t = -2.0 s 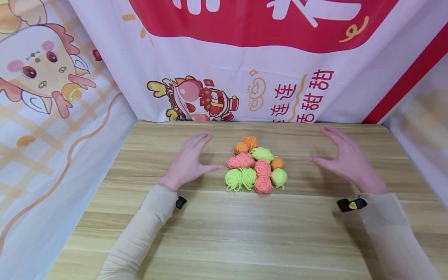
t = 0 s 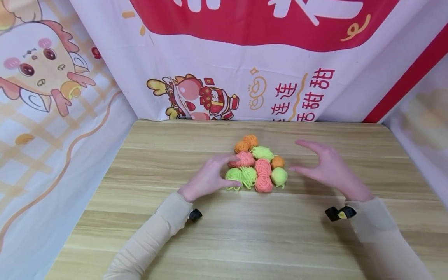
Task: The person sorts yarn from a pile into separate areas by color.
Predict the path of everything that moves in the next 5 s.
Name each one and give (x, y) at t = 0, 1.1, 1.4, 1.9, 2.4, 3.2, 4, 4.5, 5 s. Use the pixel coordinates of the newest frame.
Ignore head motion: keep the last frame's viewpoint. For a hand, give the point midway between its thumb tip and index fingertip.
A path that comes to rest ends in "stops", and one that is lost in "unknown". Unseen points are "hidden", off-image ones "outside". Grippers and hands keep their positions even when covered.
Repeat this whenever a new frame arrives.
small round lime-green yarn ball: (279, 177) (279, 177) (279, 177) (279, 176) (279, 178) (281, 178) (291, 173) (297, 170) (305, 166)
right hand: (290, 155) (280, 170) (277, 175) (275, 177) (274, 177) (276, 178) (286, 173) (292, 170) (300, 166)

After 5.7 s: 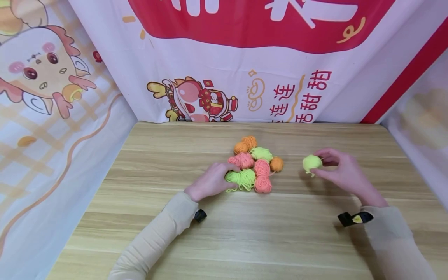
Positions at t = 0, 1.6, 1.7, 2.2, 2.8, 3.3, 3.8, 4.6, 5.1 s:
small round lime-green yarn ball: (312, 163) (325, 151) (327, 149) (335, 140) (342, 136) (349, 134) (353, 135) (353, 143) (351, 148)
right hand: (308, 163) (322, 150) (324, 148) (332, 139) (340, 135) (346, 133) (350, 135) (350, 142) (348, 146)

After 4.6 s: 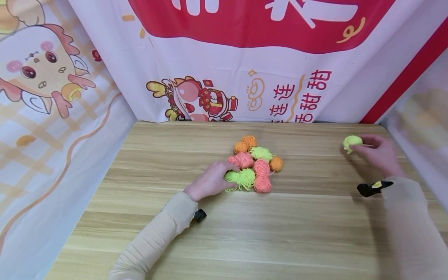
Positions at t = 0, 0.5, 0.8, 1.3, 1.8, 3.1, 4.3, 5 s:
large loose lime-green yarn skein: (241, 179) (241, 179) (241, 178) (239, 176) (239, 175) (251, 167) (273, 164) (281, 153)
left hand: (236, 179) (236, 178) (236, 178) (235, 176) (234, 174) (246, 167) (267, 164) (273, 154)

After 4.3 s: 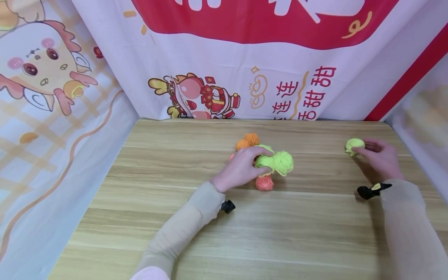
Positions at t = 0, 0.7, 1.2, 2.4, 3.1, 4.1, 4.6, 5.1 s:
large loose lime-green yarn skein: (276, 163) (284, 151) (289, 147) (302, 149) (306, 148) (315, 141) (320, 145) (324, 153)
left hand: (269, 163) (275, 152) (281, 147) (294, 150) (295, 147) (304, 142) (310, 146) (314, 153)

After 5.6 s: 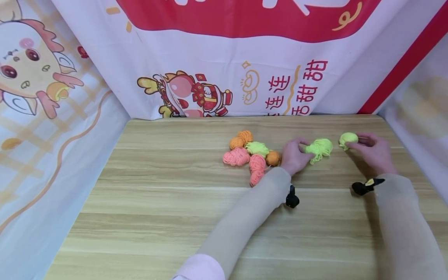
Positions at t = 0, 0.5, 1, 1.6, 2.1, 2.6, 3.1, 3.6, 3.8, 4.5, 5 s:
large loose lime-green yarn skein: (319, 148) (330, 145) stops
left hand: (309, 150) (320, 151) (315, 144) (298, 128) (281, 123) (268, 122) (260, 133) (257, 143) (256, 145) (256, 148) (256, 149)

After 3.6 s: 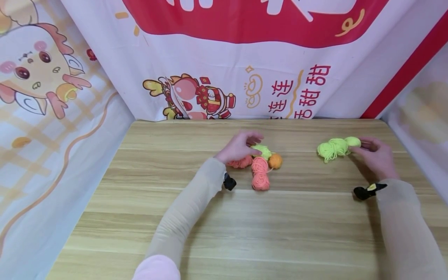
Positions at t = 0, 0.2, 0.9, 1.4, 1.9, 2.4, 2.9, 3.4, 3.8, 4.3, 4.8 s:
medium oblong lime-green yarn bundle: (262, 152) (262, 152) (262, 152) (263, 152) (264, 147) (264, 141) (263, 138) (264, 138) (268, 139) (276, 142) (283, 147)
left hand: (259, 145) (259, 147) (258, 150) (259, 152) (259, 147) (259, 142) (259, 139) (260, 138) (265, 139) (273, 142) (279, 148)

